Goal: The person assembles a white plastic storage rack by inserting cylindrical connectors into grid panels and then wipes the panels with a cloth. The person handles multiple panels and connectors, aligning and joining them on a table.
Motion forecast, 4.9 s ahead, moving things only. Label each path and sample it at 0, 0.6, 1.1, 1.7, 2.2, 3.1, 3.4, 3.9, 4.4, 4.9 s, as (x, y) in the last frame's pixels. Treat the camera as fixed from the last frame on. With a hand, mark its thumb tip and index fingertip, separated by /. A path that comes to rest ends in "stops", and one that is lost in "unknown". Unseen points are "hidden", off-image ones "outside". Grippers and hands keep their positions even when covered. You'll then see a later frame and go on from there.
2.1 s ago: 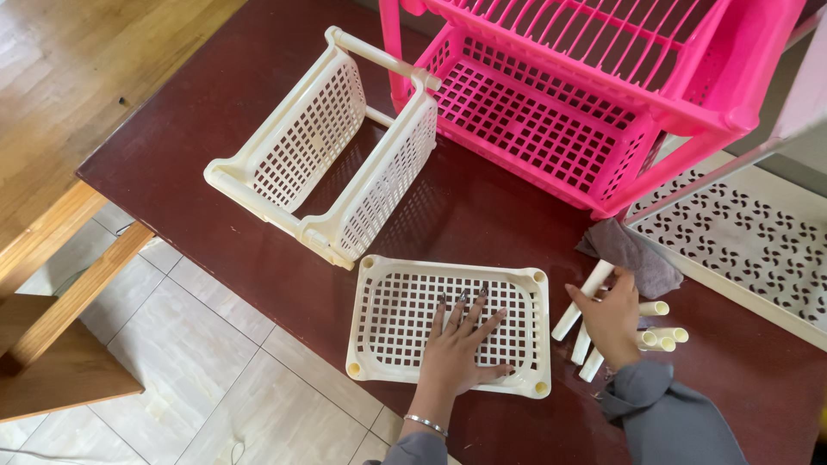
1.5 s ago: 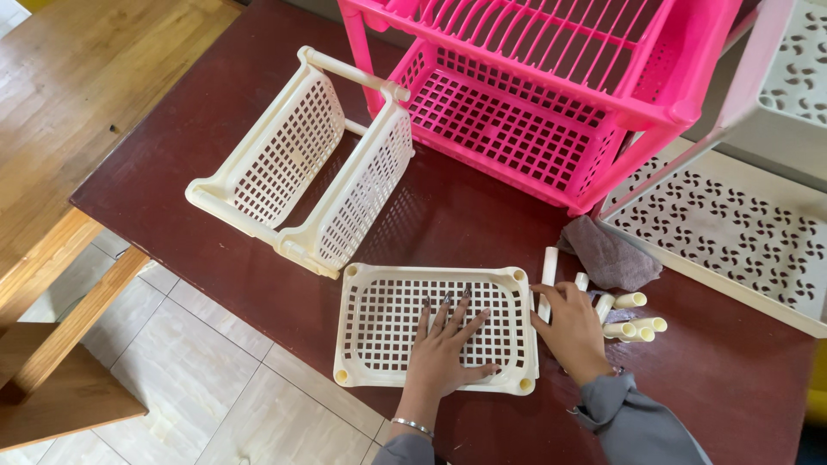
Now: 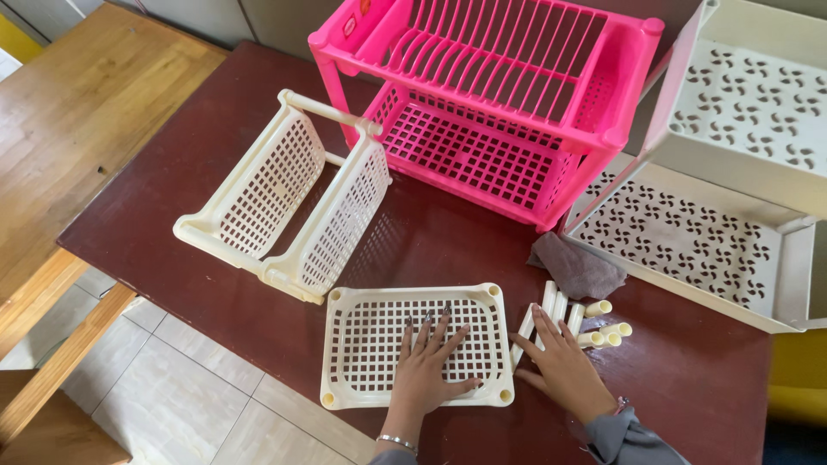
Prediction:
cream grid tray with yellowed corner sockets: (416, 346) (437, 330) (445, 320) (446, 306) stops
white grid tray with open corner sockets: (341, 216) (341, 216) (341, 216) (341, 216) (341, 216) (348, 218) (350, 216) (329, 209) (334, 199) (339, 199)
white grid tray with capped corners: (261, 183) (261, 183) (261, 183) (261, 183) (261, 183) (274, 173) (272, 177) (254, 171) stops
white plastic connector tube: (522, 336) (535, 308) (548, 317) (548, 317) (548, 317) hidden hidden hidden hidden hidden
white plastic connector tube: (336, 160) (336, 160) (336, 160) (336, 160) (336, 160) (343, 153) (344, 154) (330, 146) stops
white plastic connector tube: (327, 112) (327, 112) (327, 112) (327, 112) (327, 112) (330, 102) (331, 104) (310, 94) (298, 89) (301, 90)
left hand: (481, 387)/(466, 327) (496, 359)/(479, 304) (438, 334)/(440, 307) (440, 341)/(444, 317) (438, 350)/(441, 317) (283, 171)/(274, 140) (276, 176)/(283, 139) (273, 173)/(281, 137) (264, 239)/(261, 233) (254, 261)/(256, 249)
right hand: (518, 373)/(512, 330) (539, 369)/(527, 325) (528, 348)/(533, 312) (504, 358)/(508, 323) (495, 354)/(502, 324) (356, 172)/(396, 138) (364, 182)/(398, 137) (305, 170)/(320, 134) (281, 234)/(294, 254) (271, 295)/(288, 272)

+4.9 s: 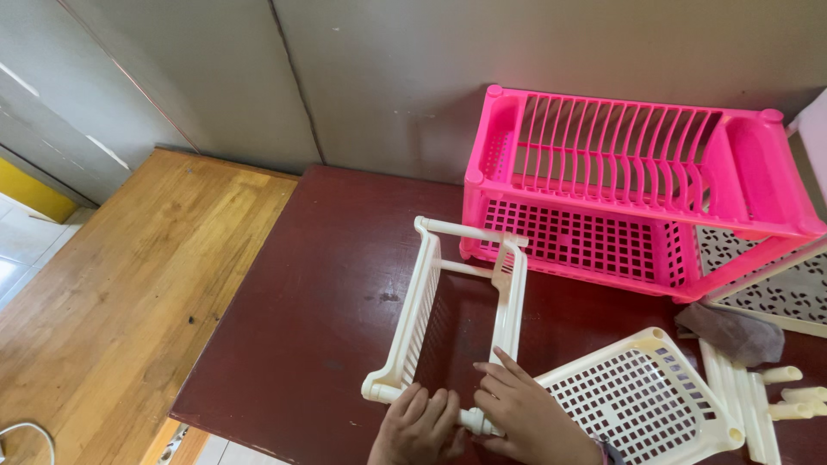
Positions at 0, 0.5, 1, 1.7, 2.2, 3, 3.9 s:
white grid tray with open corner sockets: (507, 323) (503, 323) (514, 321) (516, 319) (511, 324) (491, 353) (471, 302)
white grid tray with capped corners: (411, 310) (415, 311) (423, 308) (426, 305) (421, 303) (409, 305) (377, 251)
white plastic connector tube: (465, 269) (469, 273) (483, 272) (488, 274) (486, 271) (477, 282) (447, 187)
white plastic connector tube: (467, 232) (470, 237) (488, 235) (495, 237) (488, 235) (477, 248) (411, 264)
left hand: (455, 410)/(449, 395) (464, 406)/(459, 408) (467, 408)/(465, 401) (465, 412)/(461, 403) (455, 404)/(456, 396) (398, 390)/(424, 366) (373, 329)/(371, 318)
right hand: (480, 443)/(487, 412) (473, 440)/(477, 412) (479, 435)/(486, 408) (481, 434)/(492, 412) (481, 440)/(487, 409) (522, 287)/(539, 267) (462, 316)/(468, 256)

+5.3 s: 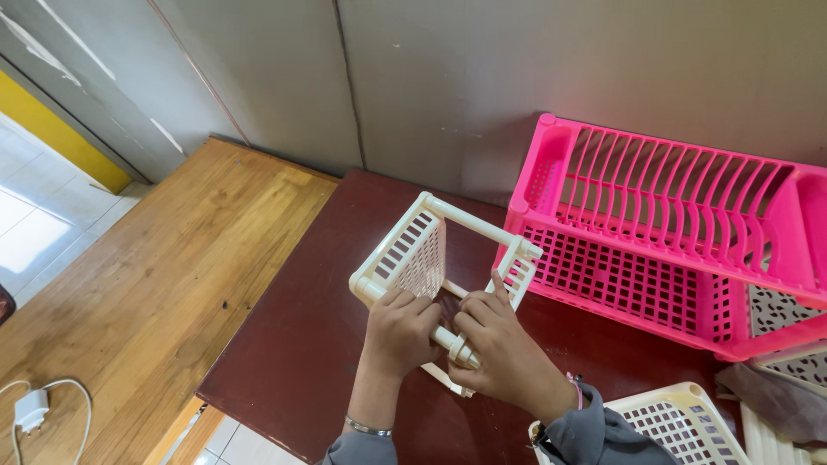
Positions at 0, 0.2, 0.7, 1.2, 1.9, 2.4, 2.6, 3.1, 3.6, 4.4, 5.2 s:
white grid tray with open corner sockets: (498, 304) (500, 307) (504, 310) (515, 320) (493, 350) (476, 376) (471, 374) (472, 371) (469, 370) (471, 373) (478, 378)
white grid tray with capped corners: (408, 258) (409, 260) (414, 259) (425, 264) (399, 285) (382, 301) (382, 295) (387, 291) (386, 289) (388, 289) (387, 296)
white plastic connector tube: (474, 223) (473, 224) (480, 225) (493, 231) (468, 249) (465, 275) (460, 275) (466, 273) (464, 271) (465, 273) (466, 279)
white plastic connector tube: (416, 320) (417, 320) (422, 320) (429, 331) (403, 363) (384, 384) (374, 380) (375, 369) (376, 366) (377, 366) hidden
left hand: (438, 325)/(429, 326) (436, 328)/(430, 327) (433, 327)/(432, 319) (437, 343)/(438, 334) (419, 379)/(428, 373) (475, 291)/(478, 267) (477, 297)/(467, 287) (475, 288)/(464, 283) (474, 288)/(464, 284) (475, 290)/(465, 285) (471, 293)/(462, 291)
right hand: (453, 364)/(460, 338) (453, 366)/(460, 339) (458, 369)/(466, 344) (469, 397)/(478, 337) (510, 300)/(519, 270) (478, 315)/(485, 308) (482, 316)/(491, 309) (483, 313)/(492, 303) (483, 310)/(510, 289) (485, 313)/(522, 293) (492, 319)/(529, 303)

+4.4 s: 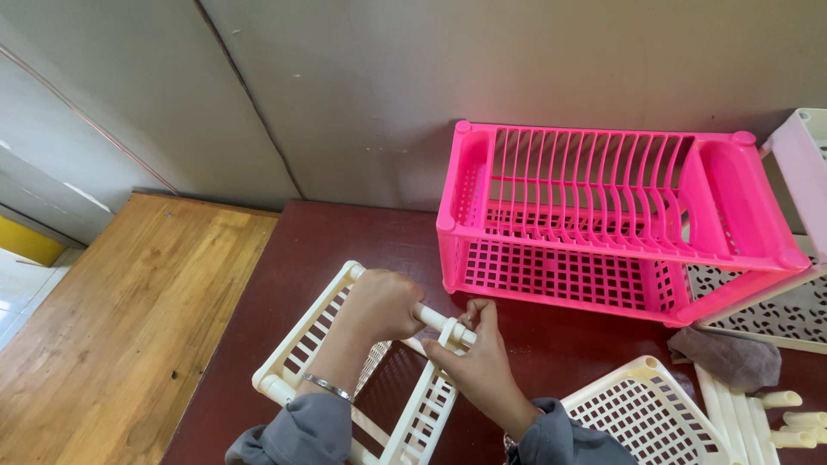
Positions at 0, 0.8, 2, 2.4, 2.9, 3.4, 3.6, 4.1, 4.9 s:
white grid tray with open corner sockets: (425, 408) (434, 413) (414, 410) (424, 444) (396, 434) (391, 440) (411, 430) (416, 420) (438, 430)
white grid tray with capped corners: (323, 338) (323, 347) (306, 311) (324, 333) (353, 317) (330, 340) (332, 343) (329, 346) (281, 341)
white plastic connector tube: (403, 302) (405, 309) (348, 338) (299, 413) (293, 426) (264, 419) (255, 408) (252, 394) (230, 394)
white plastic connector tube: (323, 426) hidden hidden hidden (328, 391) (306, 389) (304, 408) (297, 401) hidden
left hand: (418, 317)/(407, 314) (415, 320)/(406, 320) (374, 329)/(357, 336) (320, 380)/(309, 401) (285, 394)/(298, 375) (405, 351)/(427, 314) (454, 344)/(450, 341) (442, 345)/(440, 340) (364, 305)/(364, 303)
right hand: (428, 343)/(462, 313) (436, 348)/(470, 322) (500, 313)/(495, 297) (503, 313)/(470, 322) (466, 354)/(467, 339) (440, 382)/(444, 363) (434, 388)/(439, 374) (437, 379)/(446, 373) (454, 442)/(460, 428)

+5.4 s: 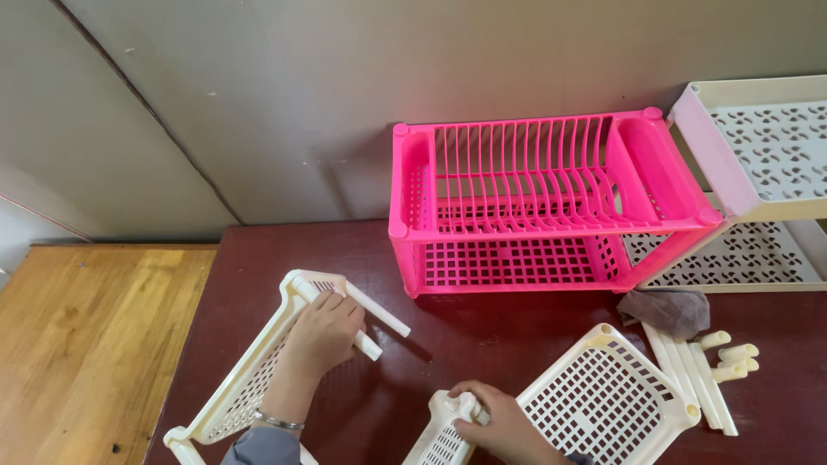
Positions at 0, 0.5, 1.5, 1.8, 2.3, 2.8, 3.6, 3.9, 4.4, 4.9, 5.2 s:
white grid tray with open corner sockets: (439, 442) (424, 420) (388, 451) stops
white grid tray with capped corners: (252, 372) (259, 365) (361, 313) (355, 322) (322, 318) (304, 328) (334, 356) (383, 416) outside outside outside
white plastic connector tube: (189, 453) outside (448, 358) (435, 379) (405, 424) outside outside outside outside outside outside
white plastic connector tube: hidden (292, 426) (341, 428) (339, 443) outside outside outside outside outside outside outside
left hand: (359, 326)/(355, 323) (358, 344)/(350, 346) (361, 464)/outside (374, 426)/(375, 400) (356, 423)/(358, 379) (342, 438)/(337, 416) outside/(380, 449) outside outside outside outside
right hand: (461, 428)/(457, 402) (472, 377)/(472, 363) (425, 363)/(419, 362) (411, 400)/(409, 378) (376, 420)/(392, 418) outside outside outside outside outside outside

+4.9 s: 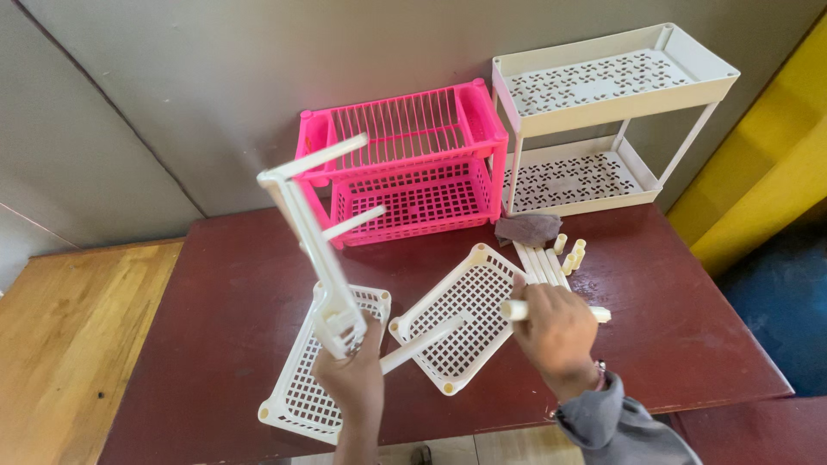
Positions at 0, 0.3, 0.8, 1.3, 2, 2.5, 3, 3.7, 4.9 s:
white grid tray with capped corners: (317, 265) (328, 254) (351, 236) (370, 236) (375, 249) (375, 271) (408, 283) (411, 259) (301, 264)
white plastic connector tube: (556, 311) (561, 290) (554, 298) (520, 258) (529, 264) (529, 264) (529, 264) (529, 264) hidden
white plastic connector tube: (424, 342) (432, 340) (434, 312) (442, 305) (435, 325) (473, 359) (492, 386) (511, 365) (511, 256)
left hand: (373, 320)/(364, 312) (376, 320)/(363, 314) (387, 296)/(376, 295) (396, 287)/(385, 284) (394, 299)/(387, 294) (412, 329)/(395, 323) (448, 359)/(437, 350) (455, 343)/(445, 336) (285, 308)/(273, 295)
right hand: (510, 288)/(528, 308) (540, 293)/(550, 273) (553, 312)/(567, 298) (519, 259)/(526, 245) (406, 339)/(408, 344) (464, 368)/(443, 348) (470, 410)/(467, 394) (483, 373)/(465, 351) (509, 263)/(503, 236)

